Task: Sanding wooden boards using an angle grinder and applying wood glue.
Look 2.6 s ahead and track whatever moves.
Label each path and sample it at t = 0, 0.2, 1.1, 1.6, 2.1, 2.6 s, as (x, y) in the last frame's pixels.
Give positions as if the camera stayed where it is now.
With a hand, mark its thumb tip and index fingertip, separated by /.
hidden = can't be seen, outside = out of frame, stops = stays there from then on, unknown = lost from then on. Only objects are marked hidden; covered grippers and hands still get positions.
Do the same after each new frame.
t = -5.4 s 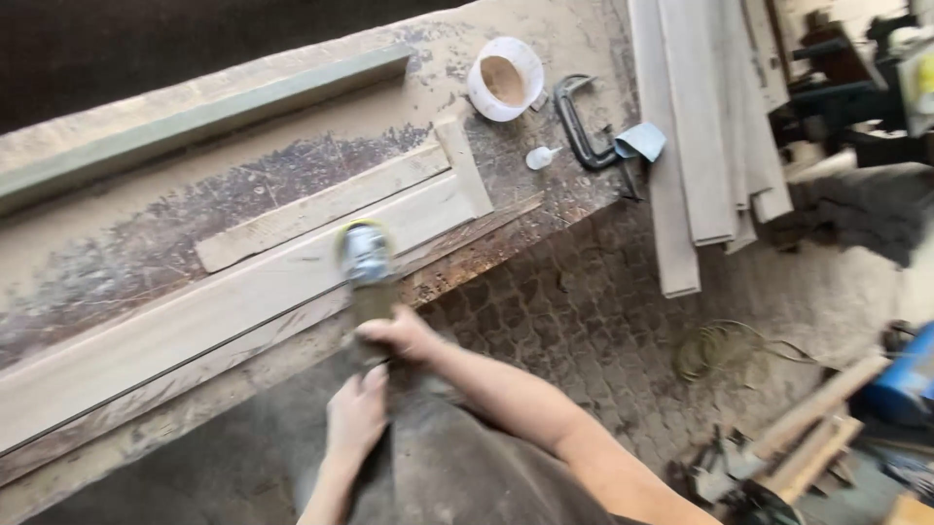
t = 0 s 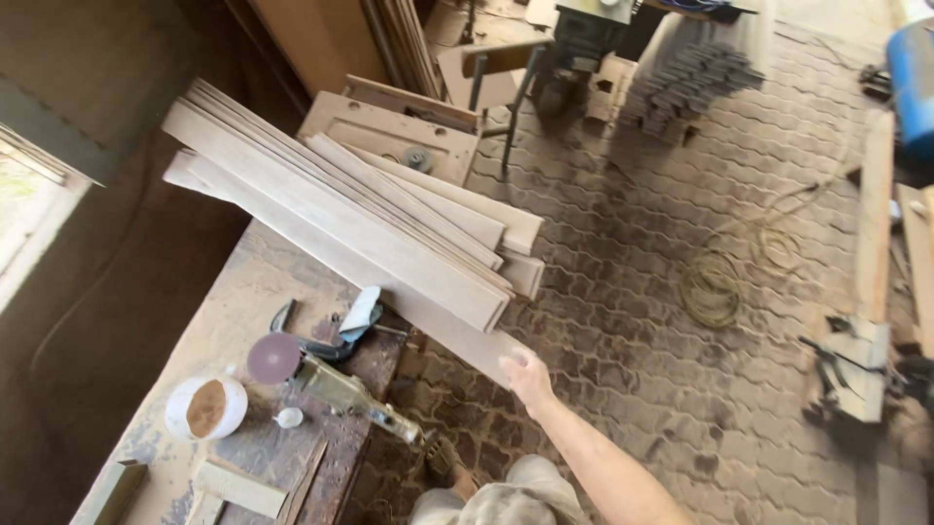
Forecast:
long pale wooden board: (336, 216) (346, 213) (359, 270) (485, 350) (353, 444) outside
right hand: (502, 361)/(508, 352) (512, 305)/(529, 291) (509, 311)/(511, 318) (523, 370)/(531, 392) (540, 484)/(511, 502) outside

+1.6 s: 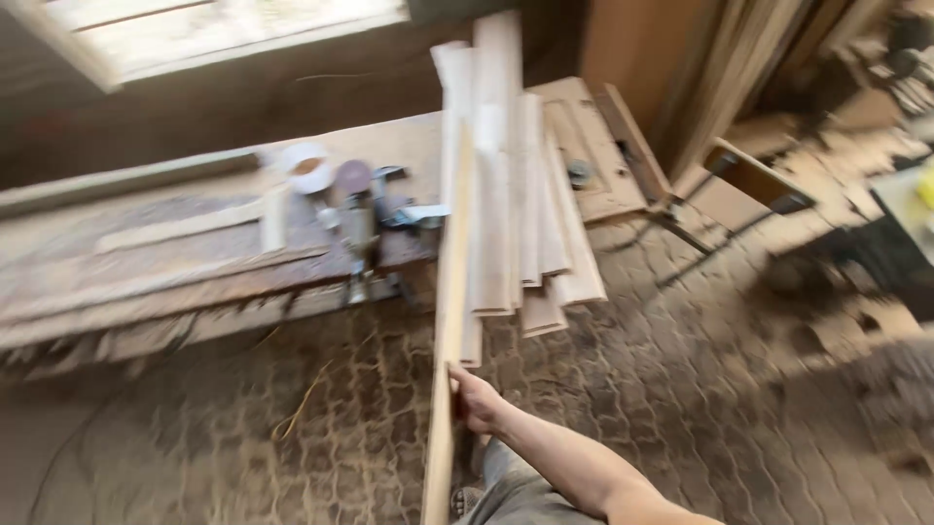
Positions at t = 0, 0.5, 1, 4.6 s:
angle grinder with yellow sanding pad: (358, 226) (358, 226) (358, 226) (385, 190)
long pale wooden board: (451, 335) (311, 238) outside (121, 249)
right hand: (444, 365)/(430, 385) (325, 356)/(307, 347) (102, 322)/(144, 318) (364, 201)/(400, 193)

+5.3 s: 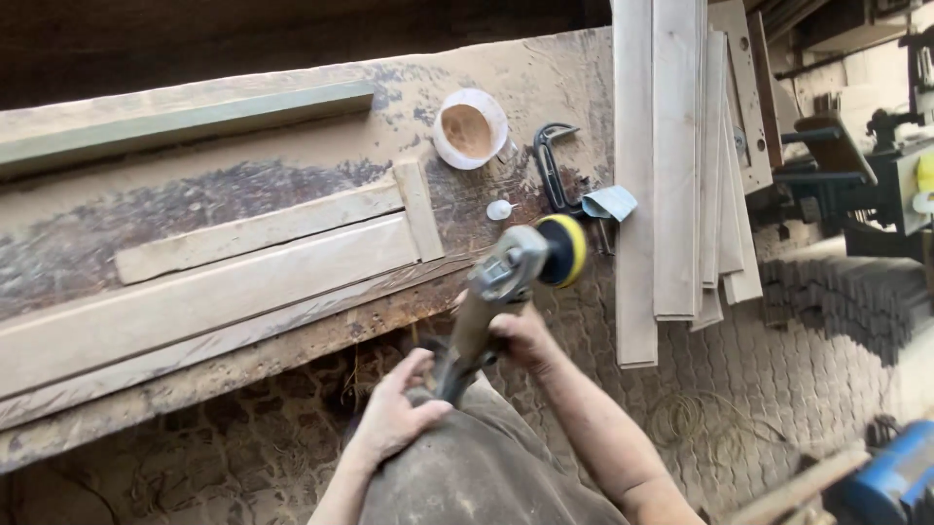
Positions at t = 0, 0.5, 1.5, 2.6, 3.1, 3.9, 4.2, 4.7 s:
angle grinder with yellow sanding pad: (485, 309) (269, 427) (231, 353) (250, 322) (378, 294) (346, 314) (383, 302) (230, 354)
left hand: (447, 403)/(428, 354) (320, 490)/(306, 480) (246, 424)/(282, 439) (257, 397)/(285, 416) (362, 363)/(361, 377) (340, 379)/(348, 399) (363, 371)/(364, 377) (245, 432)/(267, 441)
right hand: (496, 322)/(470, 292) (255, 468)/(251, 424) (219, 384)/(248, 356) (239, 352)/(261, 321) (358, 316)/(360, 300) (339, 338)/(355, 312) (366, 323)/(368, 304) (218, 384)/(253, 347)

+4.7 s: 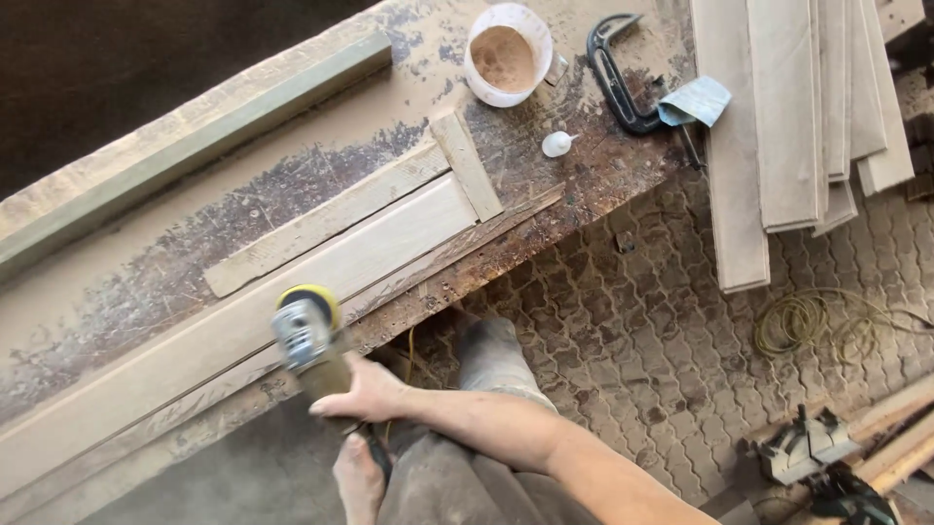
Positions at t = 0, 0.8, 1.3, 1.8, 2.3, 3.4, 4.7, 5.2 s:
angle grinder with yellow sanding pad: (321, 372) (225, 360) outside outside (190, 411) (59, 502) outside outside
left hand: (355, 437)/(376, 439) (242, 442)/(261, 442) outside outside (192, 493)/(218, 485) outside outside outside
right hand: (318, 412)/(339, 363) (208, 405)/(216, 400) outside outside (155, 455)/(173, 436) outside/(43, 520) outside outside

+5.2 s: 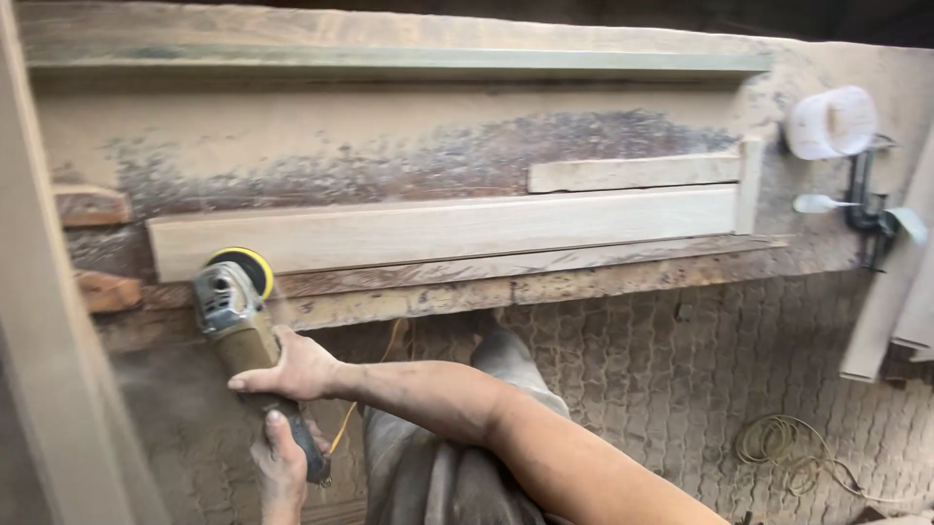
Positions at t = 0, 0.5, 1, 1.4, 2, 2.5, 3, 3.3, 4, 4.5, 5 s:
angle grinder with yellow sanding pad: (248, 347) (605, 288) (639, 286) (405, 332) (544, 314) (247, 361) (438, 336) (617, 312) (502, 292) (222, 359) (657, 325)
left hand: (268, 413)/(301, 418) (582, 349)/(564, 356) (623, 342)/(587, 344) (413, 413)/(419, 434) (529, 379)/(508, 379) (282, 423)/(312, 427) (444, 406)/(447, 424) (602, 376)/(582, 381) (488, 364)/(481, 371) (261, 431)/(305, 423) (610, 374)/(581, 370)
right hand: (240, 389)/(274, 344) (602, 316)/(580, 302) (628, 305)/(611, 296) (407, 385)/(408, 331) (535, 343)/(521, 333) (240, 406)/(266, 362) (451, 378)/(451, 334) (619, 345)/(602, 321) (494, 329)/(484, 304) (241, 417)/(260, 363) (669, 350)/(645, 332)

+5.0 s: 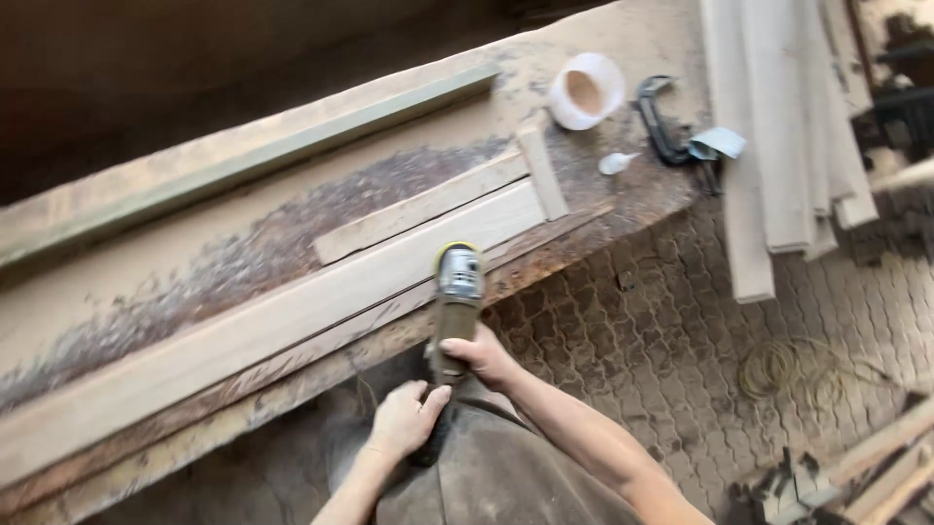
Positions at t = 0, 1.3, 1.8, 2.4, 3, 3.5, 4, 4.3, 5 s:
angle grinder with yellow sanding pad: (455, 318) (394, 313) (359, 347) (471, 442) (524, 382) (586, 314) (607, 198) (563, 204) (563, 216)
long pale wooden board: (277, 318) (129, 337) outside hidden hidden hidden hidden hidden hidden
left hand: (433, 382)/(418, 387) (66, 473)/(74, 484) outside (309, 403)/(313, 372) (585, 442)/(576, 393) (613, 317)/(604, 304) (627, 280)/(611, 276) (608, 270)/(599, 274) (576, 292)/(551, 295)
right hand: (446, 344)/(437, 331) (352, 356)/(351, 338) (297, 385)/(306, 364) (452, 514)/(460, 470) (562, 470)/(583, 420) (642, 347)/(620, 316) (632, 227)/(664, 210) (629, 245)/(631, 218) (682, 280)/(675, 276)

